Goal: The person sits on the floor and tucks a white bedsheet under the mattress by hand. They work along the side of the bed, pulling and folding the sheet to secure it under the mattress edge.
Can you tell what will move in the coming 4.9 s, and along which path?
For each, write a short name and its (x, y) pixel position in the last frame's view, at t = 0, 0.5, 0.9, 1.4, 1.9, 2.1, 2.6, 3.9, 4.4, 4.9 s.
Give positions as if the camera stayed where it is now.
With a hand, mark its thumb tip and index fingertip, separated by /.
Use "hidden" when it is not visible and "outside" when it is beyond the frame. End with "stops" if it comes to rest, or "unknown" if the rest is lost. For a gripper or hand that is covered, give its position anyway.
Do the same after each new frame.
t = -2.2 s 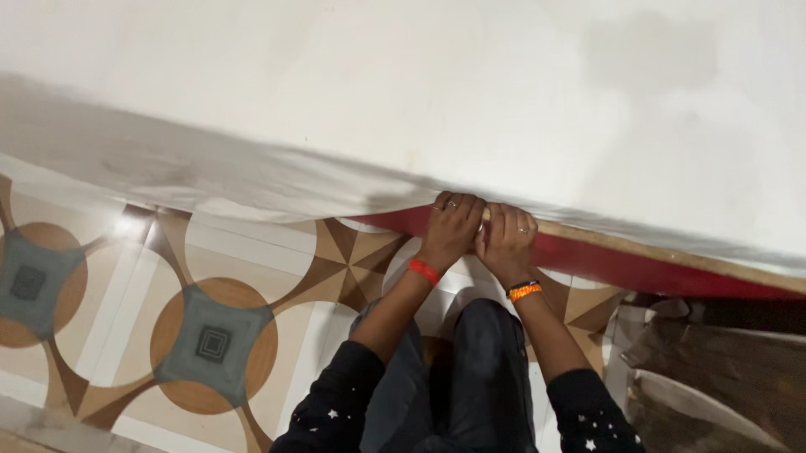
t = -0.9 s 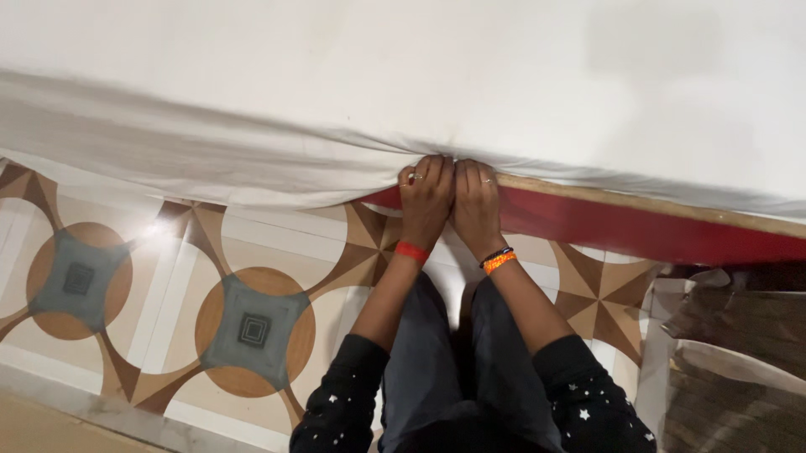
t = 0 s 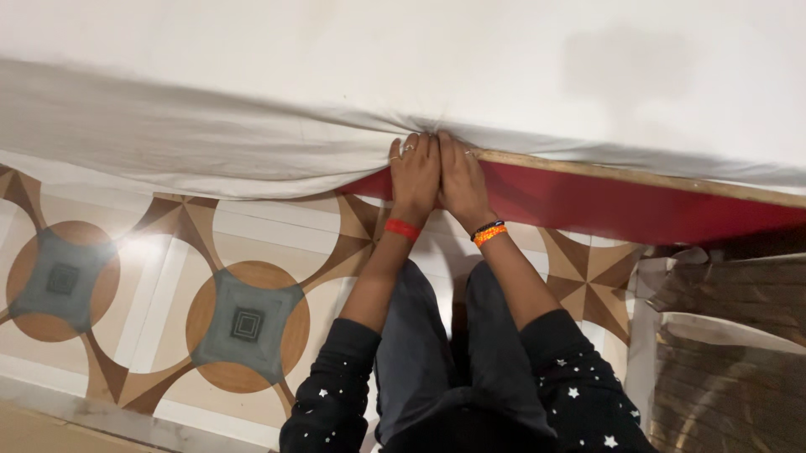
white bedsheet: (403, 86) (369, 75) (359, 74) (343, 68) (348, 54) (345, 60) (334, 78) (318, 85) (320, 74) (312, 99)
left hand: (433, 157)/(432, 136) (428, 144)/(425, 128) (412, 173)/(408, 143) (377, 161)/(371, 130) (388, 144)/(377, 108) (386, 139)/(382, 115) (356, 168)/(362, 134) (342, 167)/(318, 134) (329, 128)/(327, 117) (312, 163)/(311, 132)
right hand: (434, 173)/(442, 132) (425, 176)/(432, 126) (425, 175)/(421, 133) (427, 159)/(418, 126) (395, 144)/(394, 104) (390, 138)/(390, 110) (393, 163)/(377, 127) (355, 166)/(338, 132) (337, 137)/(334, 112) (347, 150)/(327, 126)

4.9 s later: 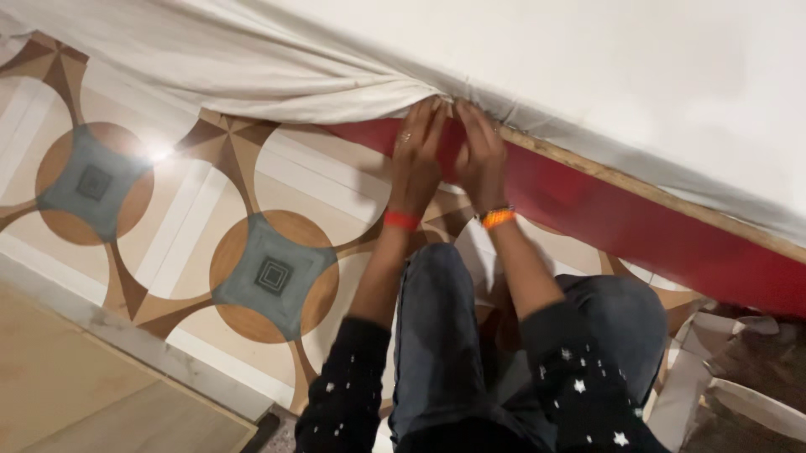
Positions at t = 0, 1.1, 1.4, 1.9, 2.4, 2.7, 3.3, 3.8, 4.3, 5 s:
white bedsheet: (453, 63) (422, 18) (440, 52) (447, 51) outside (428, 5) (440, 23) (414, 6) (416, 25) (432, 15)
left hand: (428, 142)/(440, 105) (401, 80)/(404, 67) (394, 136)/(394, 98) (407, 141)/(398, 101) (398, 83)/(398, 55) (398, 84)/(400, 65) (399, 118)/(369, 85) (359, 62)/(352, 35) (354, 62)/(355, 49) (361, 56)/(362, 48)
right hand: (472, 136)/(461, 102) (397, 93)/(411, 64) (414, 131)/(413, 95) (416, 140)/(409, 99) (399, 93)/(408, 54) (386, 104)/(401, 60) (391, 110)/(380, 76) (359, 84)/(364, 43) (355, 79)/(360, 53) (364, 81)/(370, 45)

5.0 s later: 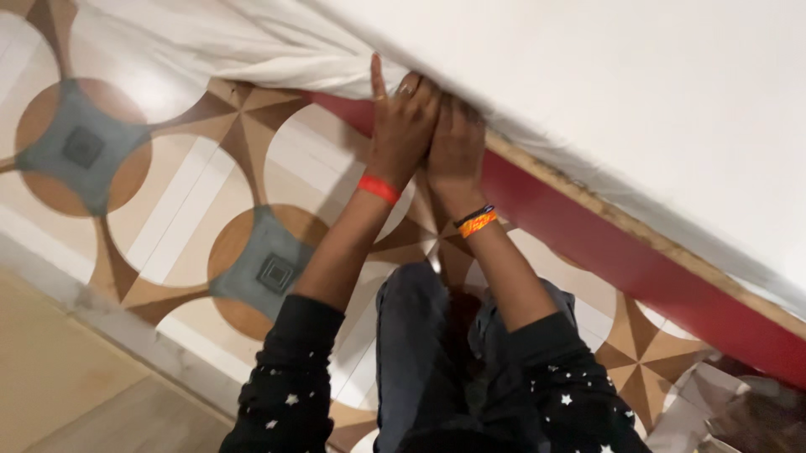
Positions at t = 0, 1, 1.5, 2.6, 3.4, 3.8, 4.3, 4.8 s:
white bedsheet: (529, 65) (481, 37) (516, 80) (451, 43) outside (350, 8) outside outside
left hand: (434, 98)/(436, 88) (375, 98)/(379, 64) (381, 88)/(384, 59) (364, 59)/(365, 62) (325, 111)/(323, 87) (286, 83)/(277, 36) (295, 17)/outside (252, 40)/outside
right hand: (431, 124)/(447, 87) (387, 114)/(387, 71) (365, 125)/(384, 75) (331, 77)/(364, 40) (362, 113)/(336, 82) (322, 100)/(292, 36) (311, 48)/outside (286, 65)/(275, 3)

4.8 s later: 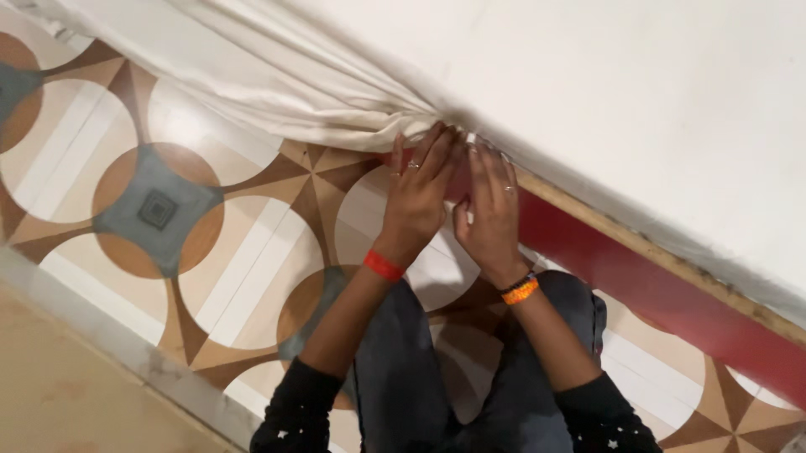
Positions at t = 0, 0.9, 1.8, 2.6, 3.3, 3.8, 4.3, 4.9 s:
white bedsheet: (504, 82) (508, 56) (537, 215) (643, 290) (626, 272) (635, 287) (629, 264) (624, 280)
left hand: (445, 179)/(460, 142) (475, 151)/(472, 130) (510, 370)/(514, 350) (590, 346)/(599, 334) (573, 323)/(584, 311) (586, 331)/(607, 323) (591, 312)/(592, 306) (579, 329)/(594, 317)
right hand: (467, 196)/(474, 146) (479, 155)/(485, 118) (512, 383)/(521, 363) (607, 360)/(616, 350) (596, 335)/(608, 324) (594, 345)/(612, 332) (579, 321)/(594, 306) (584, 337)/(600, 327)

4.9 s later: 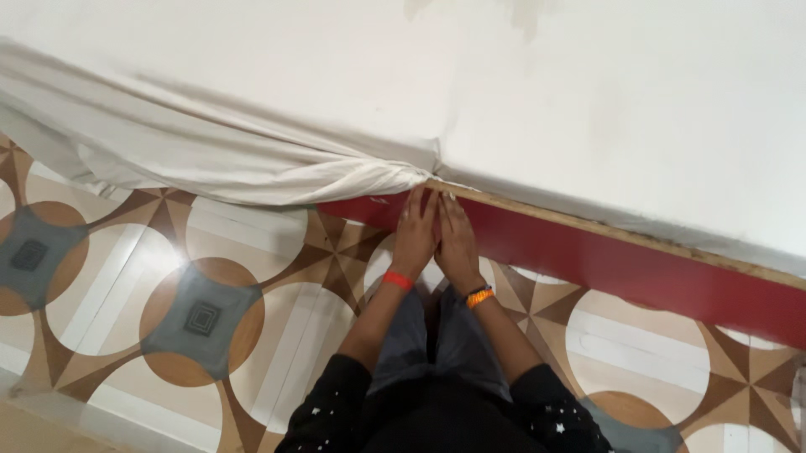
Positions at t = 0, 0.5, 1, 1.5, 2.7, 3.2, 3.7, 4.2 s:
white bedsheet: (422, 107) (419, 97) (424, 104) (428, 92) (403, 98) (394, 86) (391, 86) (405, 89)
left hand: (431, 221)/(433, 189) (408, 215)/(407, 181) (410, 187)/(410, 183) (412, 216)/(413, 185) (391, 190)/(389, 175) (387, 213)/(378, 181) (373, 196)/(369, 167) (371, 189)/(368, 167)
right hand: (442, 230)/(441, 195) (418, 214)/(417, 182) (411, 201)/(413, 187) (423, 224)/(422, 188) (386, 200)/(393, 177) (393, 217)/(391, 181) (377, 199)/(374, 167) (372, 192)/(375, 173)

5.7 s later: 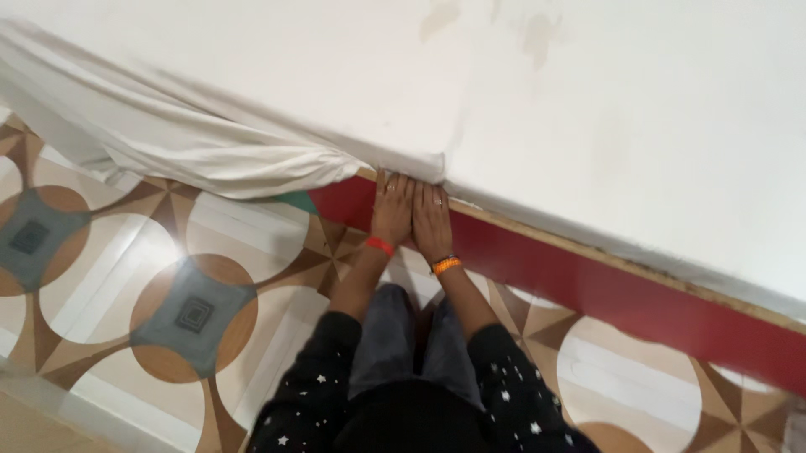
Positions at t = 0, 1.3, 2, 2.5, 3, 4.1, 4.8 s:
white bedsheet: (435, 101) (442, 97) (445, 110) (442, 70) (467, 40) (365, 84) (331, 69)
left hand: (409, 205)/(410, 178) (467, 221)/(470, 208) (431, 214)/(439, 194) (423, 213)/(424, 208) (450, 155)/(450, 151) (418, 229)/(426, 207) (337, 187)/(344, 160)
right hand: (417, 212)/(420, 183) (469, 228)/(477, 204) (444, 230)/(447, 198) (433, 235)/(439, 209) (451, 200)/(455, 174) (436, 220)/(440, 196) (345, 193)/(350, 165)

